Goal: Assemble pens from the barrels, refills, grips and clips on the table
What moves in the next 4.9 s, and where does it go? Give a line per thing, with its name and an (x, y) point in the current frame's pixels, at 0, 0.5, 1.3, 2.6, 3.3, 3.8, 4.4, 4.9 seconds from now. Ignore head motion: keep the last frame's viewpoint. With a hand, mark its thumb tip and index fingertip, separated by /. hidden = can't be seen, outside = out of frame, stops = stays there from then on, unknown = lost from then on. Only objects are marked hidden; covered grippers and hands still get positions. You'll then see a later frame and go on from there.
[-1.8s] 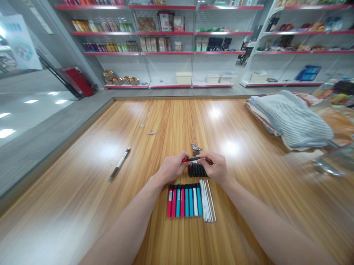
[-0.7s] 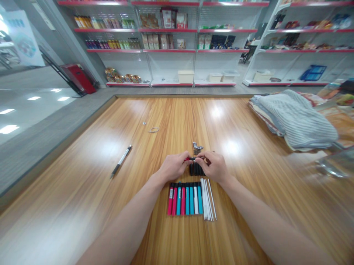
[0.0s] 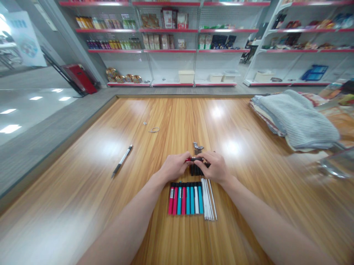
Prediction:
red pen with black grip: (190, 159) (190, 160) (191, 159) (192, 159) (188, 153) (187, 153) (171, 145) (180, 147)
silver pen tip: hidden hidden hidden hidden hidden (219, 149) (216, 152) (215, 156)
left hand: (191, 161)/(189, 161) (192, 162)/(189, 162) (193, 163)/(190, 163) (188, 162)/(190, 163) (187, 156)/(188, 156) (187, 156)/(187, 157) (173, 141)/(175, 145) (182, 147)/(183, 151)
right hand: (197, 161)/(197, 160) (198, 162)/(199, 161) (198, 161)/(199, 160) (198, 157)/(206, 168) (211, 148)/(206, 143) (214, 150)/(211, 147) (213, 152)/(211, 147) (217, 159)/(218, 156)

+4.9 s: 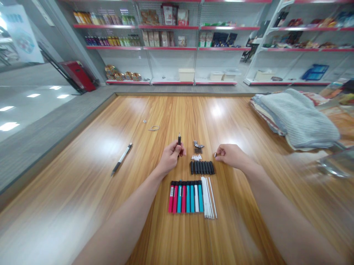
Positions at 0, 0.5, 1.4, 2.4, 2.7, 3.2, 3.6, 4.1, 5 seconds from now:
red pen with black grip: (180, 146) (179, 147) (189, 150) (191, 152) (190, 152) (191, 153) (189, 153) (190, 153) (188, 154)
silver pen tip: (215, 155) (211, 154) (203, 150) hidden hidden hidden hidden hidden hidden
left hand: (182, 145)/(183, 150) (185, 148)/(187, 146) (190, 153)/(193, 150) (192, 155)/(193, 153) stops
right hand: (218, 158)/(218, 155) (215, 155)/(216, 157) (205, 152)/(203, 151) (201, 153)/(199, 153) stops

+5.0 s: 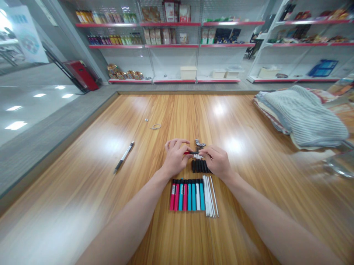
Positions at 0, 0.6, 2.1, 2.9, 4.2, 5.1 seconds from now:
red pen with black grip: (189, 152) (190, 153) (194, 148) (197, 148) (196, 149) (181, 156)
left hand: (192, 154)/(192, 153) (192, 155)/(193, 153) (184, 144)/(185, 144) (183, 144)/(183, 147) (184, 144)/(184, 142) (181, 141)/(178, 137)
right hand: (202, 153)/(200, 154) (202, 154)/(200, 155) (209, 149)/(214, 159) (213, 148)/(217, 159) (212, 149)/(218, 159) (211, 149)/(211, 159)

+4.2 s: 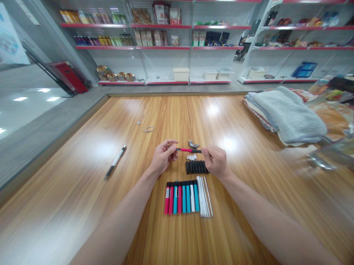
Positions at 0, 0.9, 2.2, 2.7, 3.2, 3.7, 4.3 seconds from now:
red pen with black grip: (189, 150) (173, 158) (107, 149) (111, 154) (110, 154) (111, 157) (112, 160)
left hand: (177, 146)/(177, 144) (173, 143)/(171, 139) (117, 145)/(113, 145) (118, 153)/(114, 151) (115, 152)/(112, 151) (118, 155)/(113, 153) (121, 153)/(116, 153)

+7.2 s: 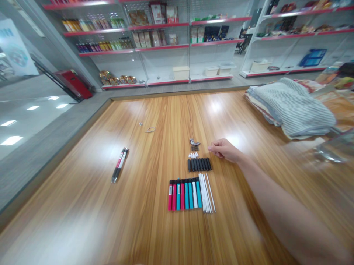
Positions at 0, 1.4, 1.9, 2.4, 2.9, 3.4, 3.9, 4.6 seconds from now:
black pen grip: (210, 164) (214, 165) (207, 146) (192, 152) (181, 148) (182, 149) (185, 152) (183, 153)
right hand: (208, 149)/(216, 154) (210, 161)/(216, 163) (210, 141)/(212, 147) (193, 156)/(194, 157) (203, 144)/(203, 143) (202, 144)/(202, 144) (202, 146)/(207, 153) (202, 146)/(204, 150)

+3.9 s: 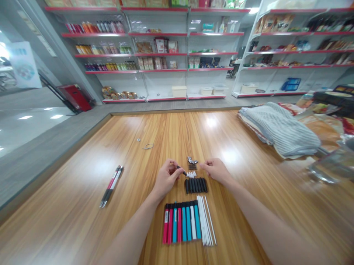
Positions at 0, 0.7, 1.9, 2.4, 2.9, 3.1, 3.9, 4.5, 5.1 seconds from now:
right hand: (200, 164)/(204, 171) (199, 165)/(201, 168) (198, 171)/(196, 170) (198, 171)/(196, 171) (200, 168)/(198, 168) stops

